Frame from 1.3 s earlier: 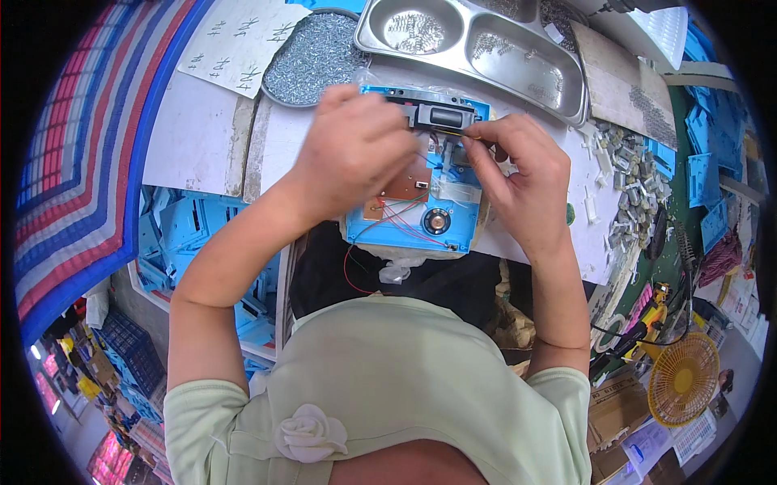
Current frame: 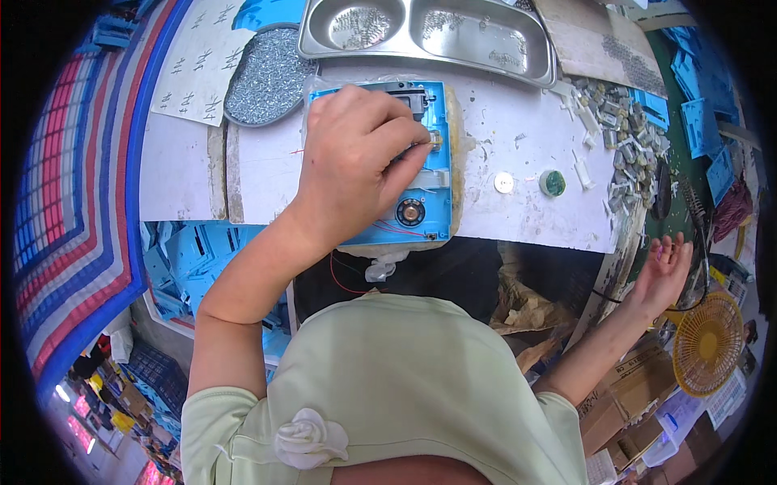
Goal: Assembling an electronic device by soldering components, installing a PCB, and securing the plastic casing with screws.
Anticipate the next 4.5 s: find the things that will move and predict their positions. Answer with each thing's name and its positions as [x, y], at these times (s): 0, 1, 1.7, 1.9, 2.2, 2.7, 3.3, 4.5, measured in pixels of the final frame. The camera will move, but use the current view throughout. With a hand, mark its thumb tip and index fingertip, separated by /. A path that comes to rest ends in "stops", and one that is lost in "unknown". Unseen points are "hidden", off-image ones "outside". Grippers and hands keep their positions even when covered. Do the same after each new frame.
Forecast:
black-handled soldering iron: [698, 222] [520, 232] [511, 224] [506, 224] [512, 227] [519, 225] [515, 213] [522, 211]
right hand: [687, 244]/[685, 236] [497, 232]/[519, 214] [484, 221]/[503, 203] [481, 221]/[499, 203] [487, 226]/[506, 209] [494, 220]/[515, 204] [485, 208]/[504, 189] [494, 205]/[514, 187]

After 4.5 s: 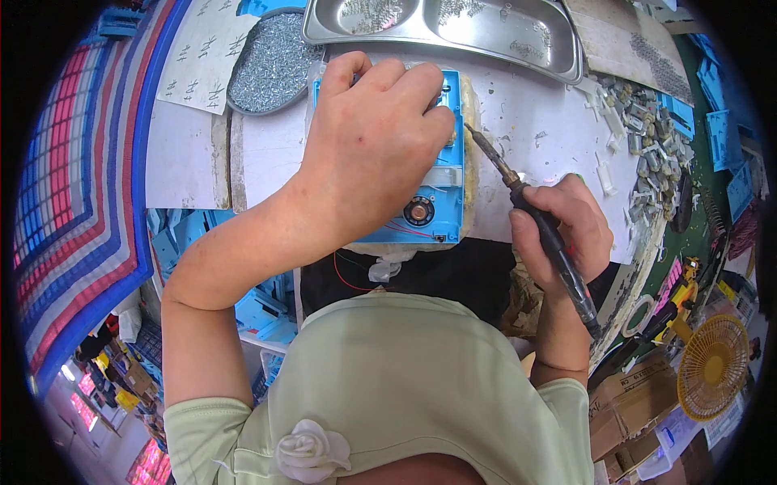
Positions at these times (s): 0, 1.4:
black-handled soldering iron: [538, 219] [552, 160]
left hand: [421, 133]/[427, 129] [396, 169]/[416, 151]
right hand: [509, 208]/[531, 190] [509, 168]/[546, 122]

